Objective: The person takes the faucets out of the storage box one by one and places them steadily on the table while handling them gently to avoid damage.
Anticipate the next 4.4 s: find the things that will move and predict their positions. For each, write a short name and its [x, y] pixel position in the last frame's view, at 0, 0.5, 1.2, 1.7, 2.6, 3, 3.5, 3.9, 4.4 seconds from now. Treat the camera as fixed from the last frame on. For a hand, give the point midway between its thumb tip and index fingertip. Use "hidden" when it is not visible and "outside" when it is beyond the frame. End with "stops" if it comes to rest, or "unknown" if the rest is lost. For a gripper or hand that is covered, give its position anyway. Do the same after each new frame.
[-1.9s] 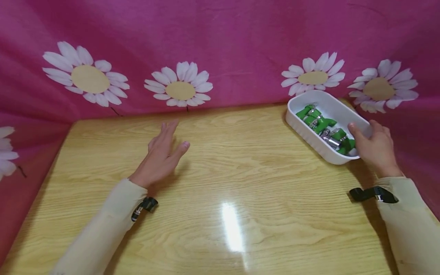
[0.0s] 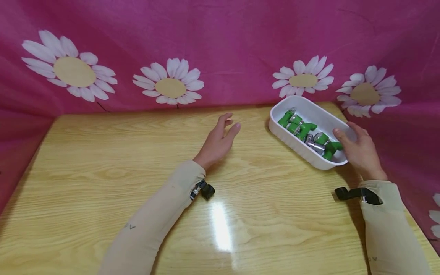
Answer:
white plastic storage box: [311, 132] [308, 133] [304, 137] [301, 139] [301, 139] [300, 139] [297, 140] [293, 140] [286, 141]
green faucet with chrome trim: [328, 144] [326, 145] [322, 148] [320, 149] [320, 148] [319, 149] [316, 149] [311, 149] [305, 151]
left hand: [238, 119] [248, 120] [261, 121] [263, 122] [267, 123] [265, 124] [263, 124] [258, 125] [251, 127]
right hand: [341, 125] [338, 126] [332, 127] [328, 127] [330, 127] [329, 127] [325, 127] [320, 128] [313, 130]

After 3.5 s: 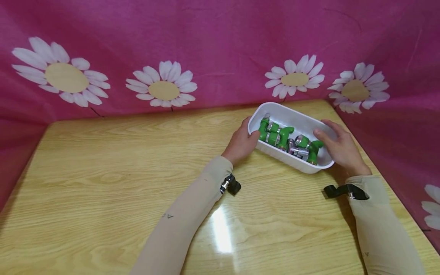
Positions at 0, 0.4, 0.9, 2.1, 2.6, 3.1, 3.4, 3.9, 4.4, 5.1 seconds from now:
white plastic storage box: [291, 137] [287, 138] [280, 140] [262, 144] [255, 145] [246, 146] [241, 146] [235, 148] [229, 150] [219, 149]
green faucet with chrome trim: [310, 146] [306, 146] [299, 148] [282, 152] [276, 151] [266, 151] [262, 152] [255, 152] [250, 152] [240, 150]
left hand: [257, 124] [253, 124] [246, 126] [228, 132] [221, 134] [212, 137] [206, 139] [199, 143] [193, 147] [184, 151]
right hand: [318, 124] [313, 125] [307, 127] [289, 131] [281, 131] [270, 131] [265, 130] [257, 130] [250, 130] [239, 129]

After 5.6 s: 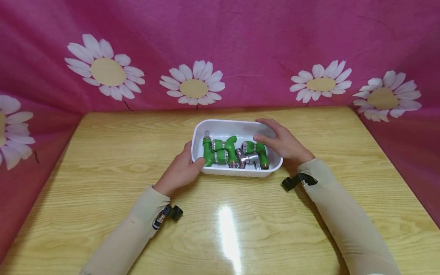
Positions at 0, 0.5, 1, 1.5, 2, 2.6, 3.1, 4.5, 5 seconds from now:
left hand: [203, 147] [201, 147] [199, 147] [199, 147] [195, 141] [195, 134] [198, 136] [195, 140] [195, 140]

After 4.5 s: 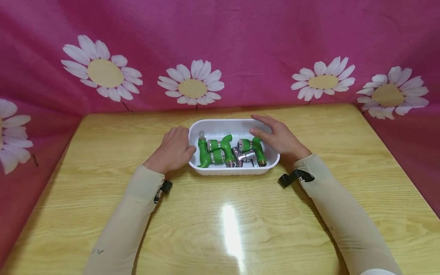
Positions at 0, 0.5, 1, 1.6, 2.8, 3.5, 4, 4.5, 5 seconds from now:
right hand: [253, 123] [252, 124] [251, 128] [245, 138] [251, 141] [254, 143] stops

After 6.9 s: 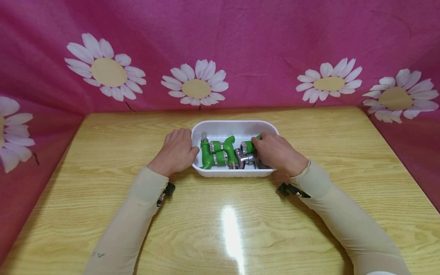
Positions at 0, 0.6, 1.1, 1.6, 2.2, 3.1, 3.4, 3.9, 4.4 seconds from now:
right hand: [259, 147] [257, 146] [256, 145] [255, 145] [255, 144] [253, 143] stops

